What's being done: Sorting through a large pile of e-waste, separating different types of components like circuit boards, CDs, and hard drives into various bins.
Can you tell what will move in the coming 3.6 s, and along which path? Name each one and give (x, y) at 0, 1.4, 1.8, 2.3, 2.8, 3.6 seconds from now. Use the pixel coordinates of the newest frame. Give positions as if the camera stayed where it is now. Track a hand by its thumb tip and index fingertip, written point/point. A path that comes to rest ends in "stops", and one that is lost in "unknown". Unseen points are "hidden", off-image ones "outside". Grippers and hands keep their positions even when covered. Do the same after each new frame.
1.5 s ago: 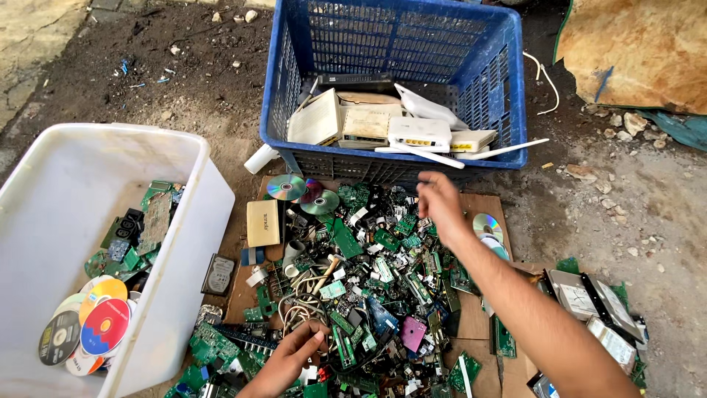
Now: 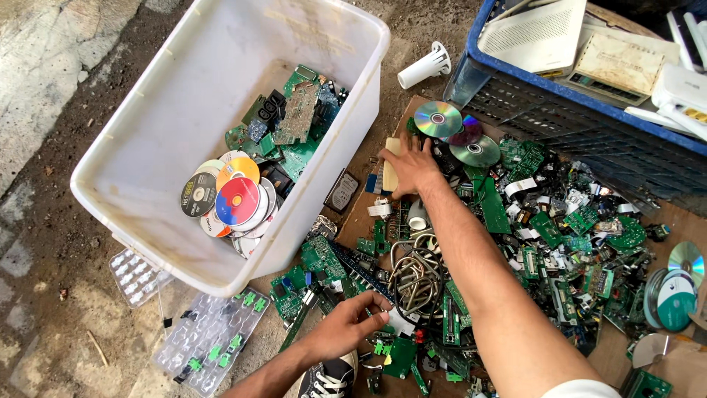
beige router with black antennas: (394, 165) (671, 258) outside outside stops
left hand: (388, 316)/(389, 315) (485, 343)/(489, 338) (482, 340)/(485, 340) (480, 349)/(483, 350) (457, 348)/(462, 350) (461, 356)/(462, 354)
right hand: (394, 202)/(382, 155) (639, 298)/(616, 310) outside (576, 338)/(567, 338) (626, 293)/(622, 294) (649, 325)/(651, 311)

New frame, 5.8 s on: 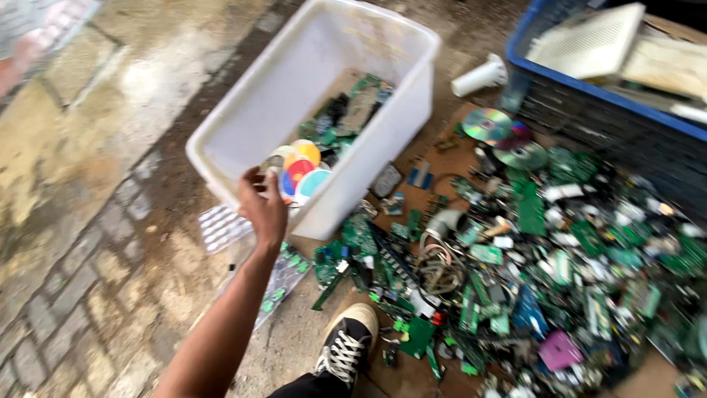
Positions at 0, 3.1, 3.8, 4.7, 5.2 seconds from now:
light blue CD with pagoda picture: hidden hidden (559, 352) outside (289, 153)
left hand: (273, 175)/(257, 169) (273, 176)/(263, 172) (424, 286)/(423, 265) (463, 381)/(451, 387) (275, 173)/(282, 191)
right hand: (695, 285)/(682, 282) outside outside/(595, 374) outside (591, 370)/(563, 377)

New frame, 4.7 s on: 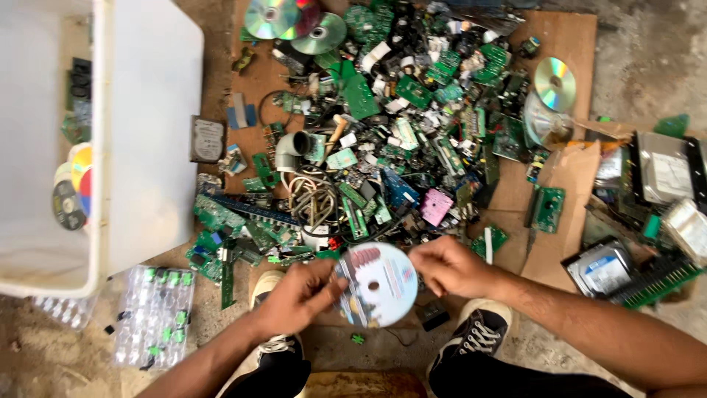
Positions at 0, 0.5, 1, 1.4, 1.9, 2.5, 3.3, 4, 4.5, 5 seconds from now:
light blue CD with pagoda picture: (373, 285) (13, 171) (80, 204) hidden hidden hidden hidden hidden hidden hidden
pale blue-white CD with text: hidden hidden hidden (559, 80) (561, 80) (547, 93) (417, 269) (251, 185) outside (66, 168)
left hand: (346, 284)/(342, 293) outside/(30, 227) outside (77, 214)/(60, 202) (206, 211)/(192, 198) (214, 213)/(206, 198) (328, 259)/(343, 251) (242, 213)/(254, 227) (25, 181)/(48, 182) (45, 192)/(50, 194)
right hand: (412, 259)/(408, 277) (456, 193)/(443, 210) unknown

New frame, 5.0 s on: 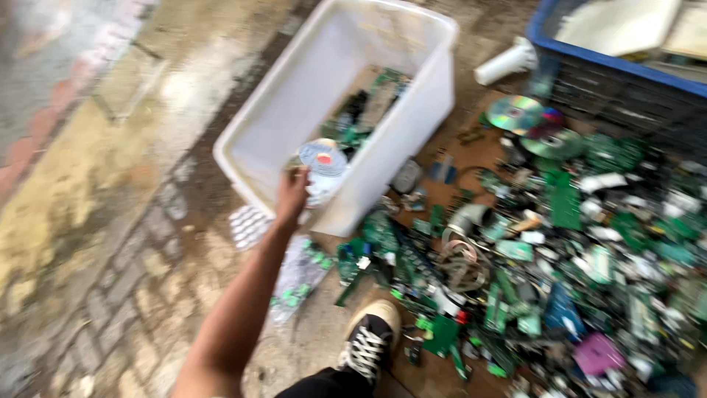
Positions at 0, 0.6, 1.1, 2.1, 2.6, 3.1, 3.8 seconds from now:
pale blue-white CD with text: (323, 158) hidden hidden hidden (306, 187) hidden hidden
white CD-R with orange logo: hidden outside (563, 386) (405, 198) (282, 135) (313, 168) hidden
left hand: (303, 165)/(301, 168) (363, 197)/(357, 184) (442, 303)/(444, 294) (386, 220)/(390, 234) (275, 151)/(284, 160) (280, 157)/(274, 156) (420, 252)/(418, 234)
right hand: (693, 289)/(698, 297) outside (612, 384)/outside unknown

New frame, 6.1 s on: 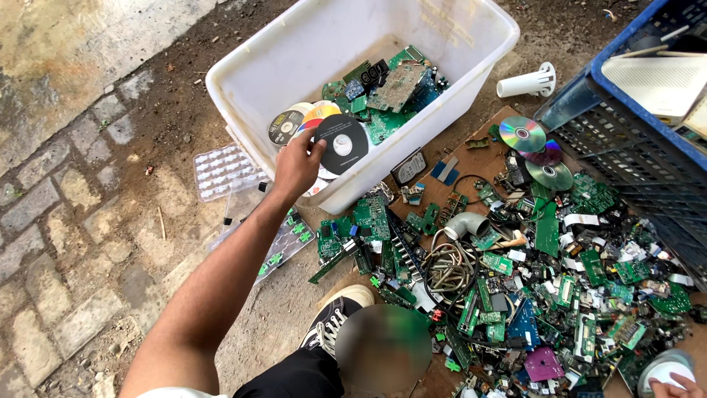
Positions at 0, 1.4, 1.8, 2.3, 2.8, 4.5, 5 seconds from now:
white plastic bin: (362, 97) (379, 116) (387, 119) (394, 123) (423, 149) (382, 121) (382, 121)
dark grey CD: (340, 144) hidden hidden hidden hidden (382, 184) hidden
white CD with blue edge band: hidden (676, 383) (642, 389) (624, 373) (614, 374) (356, 145) (387, 159)
shiny silver CD: hidden hidden outside outside outside hidden (657, 369)
left hand: (324, 141)/(318, 128) (366, 165)/(361, 138) (365, 169)/(367, 158) (362, 171)/(372, 156) (416, 200)/(420, 151) (344, 138)/(335, 148) (381, 134)/(371, 120)

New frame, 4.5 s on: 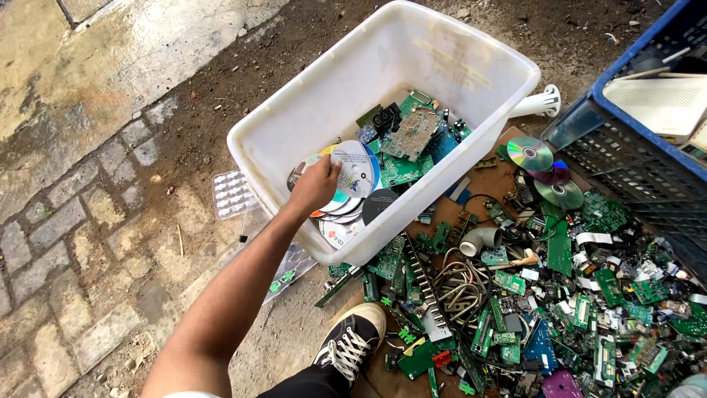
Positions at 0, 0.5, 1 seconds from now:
white CD with blue edge band: (355, 169) (380, 184) hidden
left hand: (342, 163)/(334, 172) (372, 161)/(364, 148) (477, 320)/(492, 306)

